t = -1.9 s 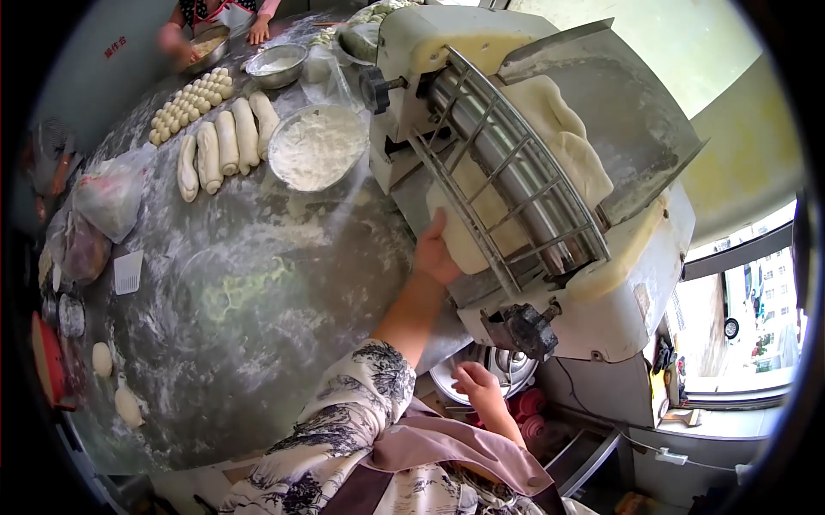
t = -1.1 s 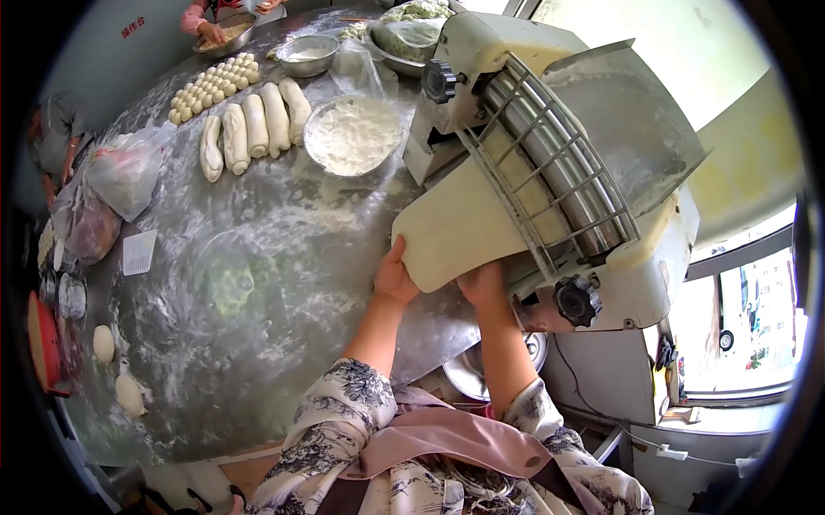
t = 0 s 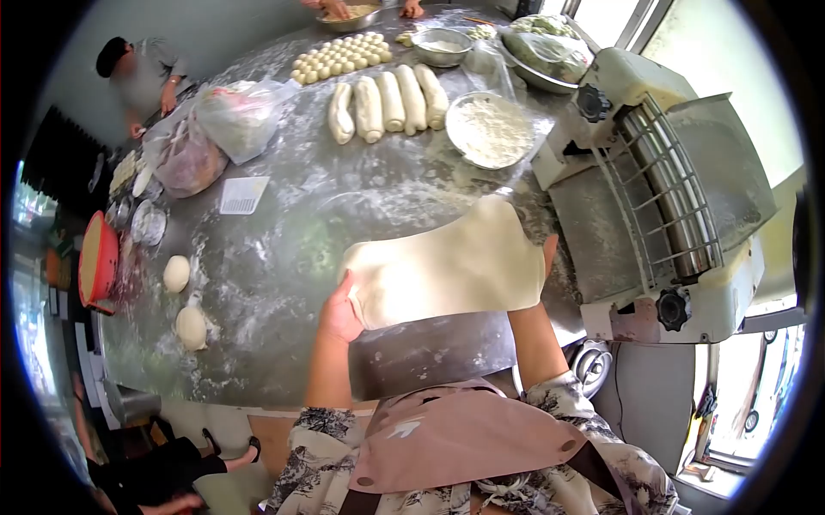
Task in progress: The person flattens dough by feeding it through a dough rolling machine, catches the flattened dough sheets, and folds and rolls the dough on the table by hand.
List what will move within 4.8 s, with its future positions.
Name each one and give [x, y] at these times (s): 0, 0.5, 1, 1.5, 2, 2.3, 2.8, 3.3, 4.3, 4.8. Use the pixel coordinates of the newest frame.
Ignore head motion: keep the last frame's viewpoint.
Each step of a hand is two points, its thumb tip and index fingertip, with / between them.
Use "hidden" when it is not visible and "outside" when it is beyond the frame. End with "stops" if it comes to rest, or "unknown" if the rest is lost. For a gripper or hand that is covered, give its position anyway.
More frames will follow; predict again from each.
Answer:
pale dough piece: [447, 268] [356, 317] [349, 320] [348, 319] [348, 320] [357, 317] [369, 312] [381, 311] [448, 292] [451, 278]
left hand: [349, 270]/[372, 264] [293, 330]/[279, 320] [289, 333]/[280, 321] [289, 314]/[275, 301] [280, 317]/[261, 302] [310, 320]/[289, 298] [325, 313]/[304, 295] [335, 300]/[310, 284] [449, 293]/[419, 273] [463, 300]/[434, 284]
right hand: [556, 234]/[504, 209] [416, 297]/[423, 284] [385, 348]/[386, 318] [376, 364]/[370, 335] [377, 362]/[370, 336] [384, 361]/[373, 336] [400, 357]/[389, 331] [423, 340]/[420, 315] [485, 305]/[484, 285] [470, 308]/[456, 313]

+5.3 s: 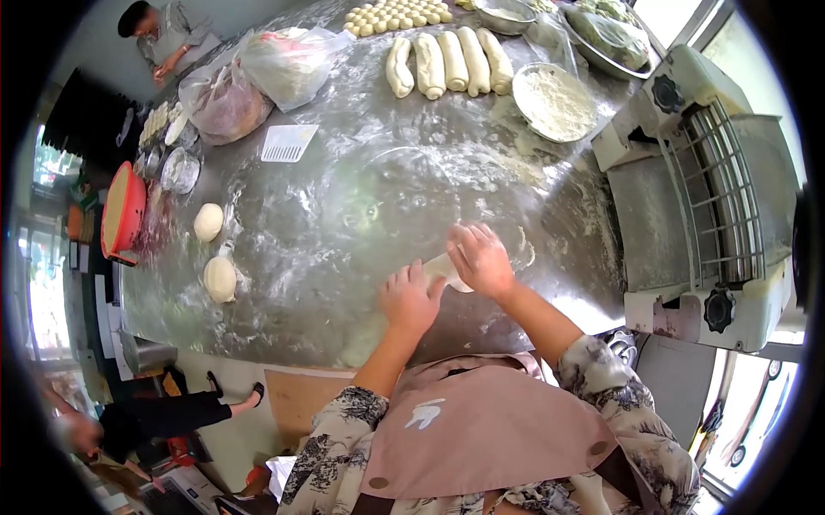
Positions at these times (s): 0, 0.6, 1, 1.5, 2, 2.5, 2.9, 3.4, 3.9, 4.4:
pale dough piece: [442, 268] [447, 238] [444, 237] [439, 257] [434, 240] [441, 276] [440, 255] [441, 277] [437, 298] [425, 295]
left hand: [440, 279]/[418, 261] [438, 239]/[427, 225] [427, 240]/[422, 219] [431, 257]/[424, 231] [421, 246]/[414, 228] [432, 282]/[419, 267] [421, 271]/[411, 262] [438, 288]/[423, 273] [415, 320]/[406, 282] [389, 291]/[392, 267]
right hand: [449, 242]/[455, 234] [448, 235]/[454, 220] [459, 236]/[462, 224] [451, 264]/[451, 239] [450, 249]/[451, 232] [449, 281]/[458, 261] [459, 270]/[469, 263] [446, 296]/[456, 272] [460, 324]/[467, 286] [438, 326]/[464, 298]

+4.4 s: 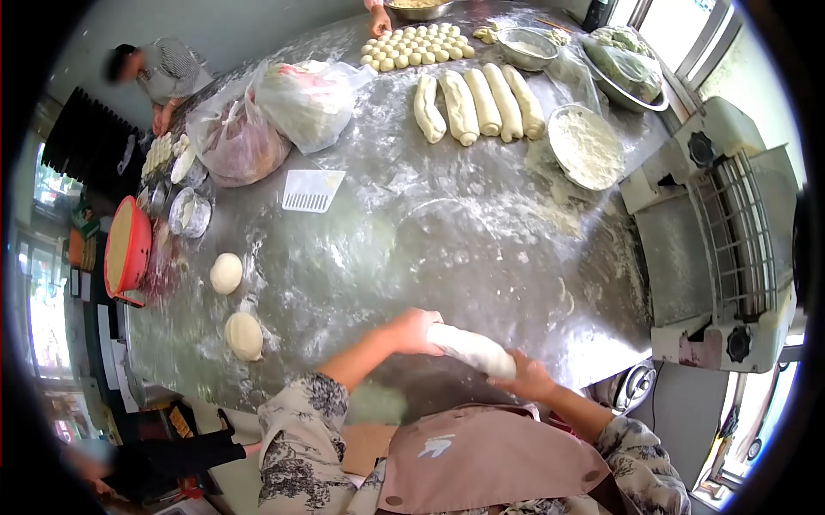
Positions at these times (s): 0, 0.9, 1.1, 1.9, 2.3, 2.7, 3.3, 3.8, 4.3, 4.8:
pale dough piece: [469, 349] [391, 118] stops
pale dough piece: [244, 335] [244, 335] [246, 337] [268, 333] [314, 358] [373, 336] [479, 306] [458, 278] [455, 273] [461, 298]
left hand: [439, 352]/[439, 326] [278, 323]/[250, 315] [225, 325]/[207, 330] [281, 334]/[249, 328] [302, 358]/[307, 345] [365, 336]/[367, 324] [495, 311]/[482, 282] [480, 278]/[466, 238] [484, 304]/[445, 277] [402, 308]/[449, 291]
right hand: [490, 382]/[510, 351] [423, 213]/[419, 208] [459, 240]/[454, 239] [501, 317]/[499, 315] [565, 253]/[585, 232] [454, 364]/[441, 326] [497, 300]/[495, 269] [448, 261]/[447, 233] [466, 273]/[479, 257] [430, 348]/[437, 318]

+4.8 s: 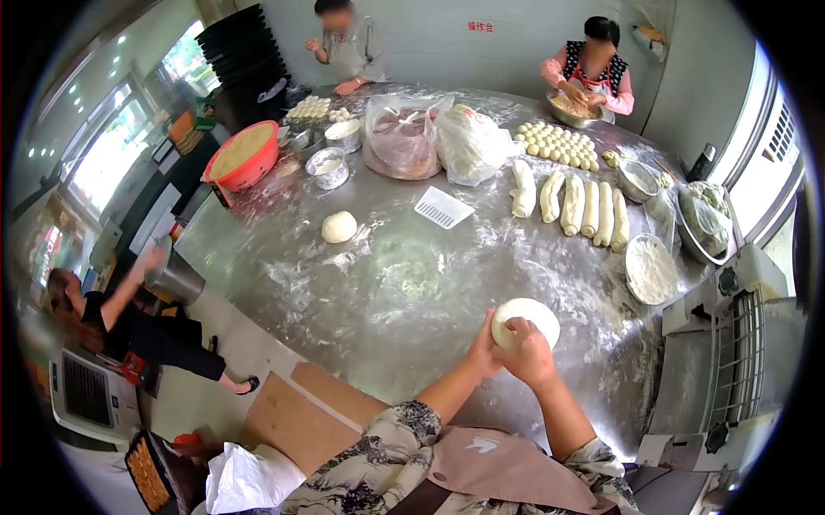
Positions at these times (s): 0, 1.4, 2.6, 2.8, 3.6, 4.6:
pale dough piece: [526, 326] [568, 337] [778, 362] [778, 362] [778, 362] [730, 391]
left hand: [486, 310]/[521, 316] [501, 382]/[493, 348] [631, 404]/[636, 381] [645, 392]/[646, 376] [693, 350]/[697, 358] [659, 344]/[662, 349]
right hand: [495, 343]/[510, 324] [559, 326]/[576, 310] unknown

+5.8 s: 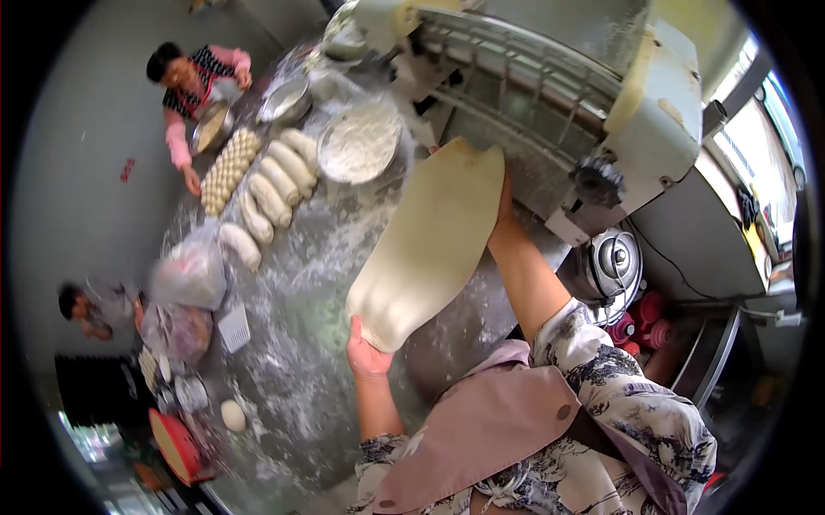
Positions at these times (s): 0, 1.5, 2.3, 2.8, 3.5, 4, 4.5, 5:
pale dough piece: [425, 245] [336, 387] [352, 340] [304, 305] [318, 376] [320, 385] [309, 378] [259, 54]
left hand: [353, 316]/[369, 297] [356, 368]/[327, 356] [380, 320]/[368, 310] [309, 314]/[306, 325] [349, 371]/[318, 363] [352, 392]/[321, 380] [365, 386]/[338, 375] [380, 381]/[352, 370]
right hand: [494, 152]/[456, 142] [409, 324]/[410, 308] [401, 324]/[410, 314] [332, 286]/[339, 260] [331, 353]/[349, 330] [331, 362]/[343, 340] [293, 353]/[297, 333] outside

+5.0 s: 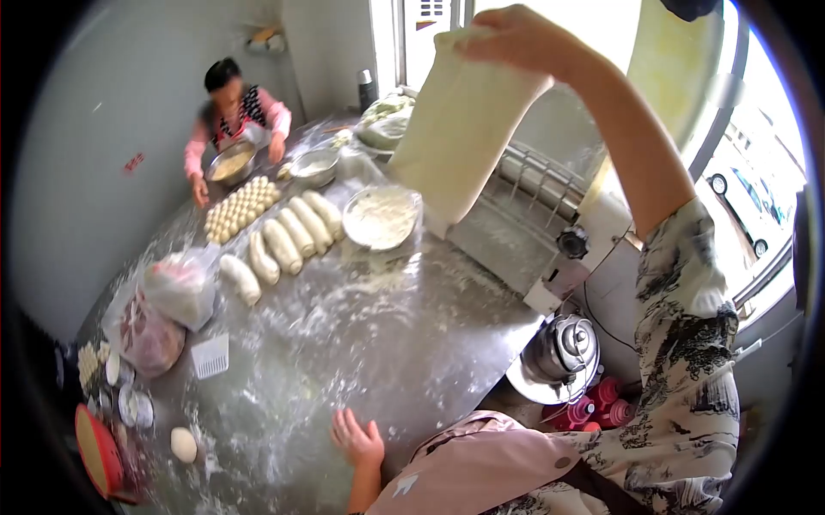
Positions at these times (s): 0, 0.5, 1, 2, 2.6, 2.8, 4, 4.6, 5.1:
pale dough piece: [467, 122] [567, 126] [551, 137] [531, 155] [492, 214] [482, 225] [404, 313] [353, 406] [337, 415]
left hand: [372, 425]/[346, 411] [370, 416]/[349, 405] [465, 265]/[462, 263] [491, 216]/[500, 206] [456, 253]/[470, 243] [445, 263]/[459, 252] [345, 361]/[360, 347] [316, 442]/[314, 437] [355, 411]/[348, 399]
right hand: [461, 47]/[467, 39] [569, 111]/[579, 106] [609, 115]/[609, 101] [546, 336]/[545, 334] [508, 278]/[500, 285] [505, 261]/[491, 268] [470, 254]/[446, 250] [434, 332]/[413, 330] [380, 395]/[367, 377]

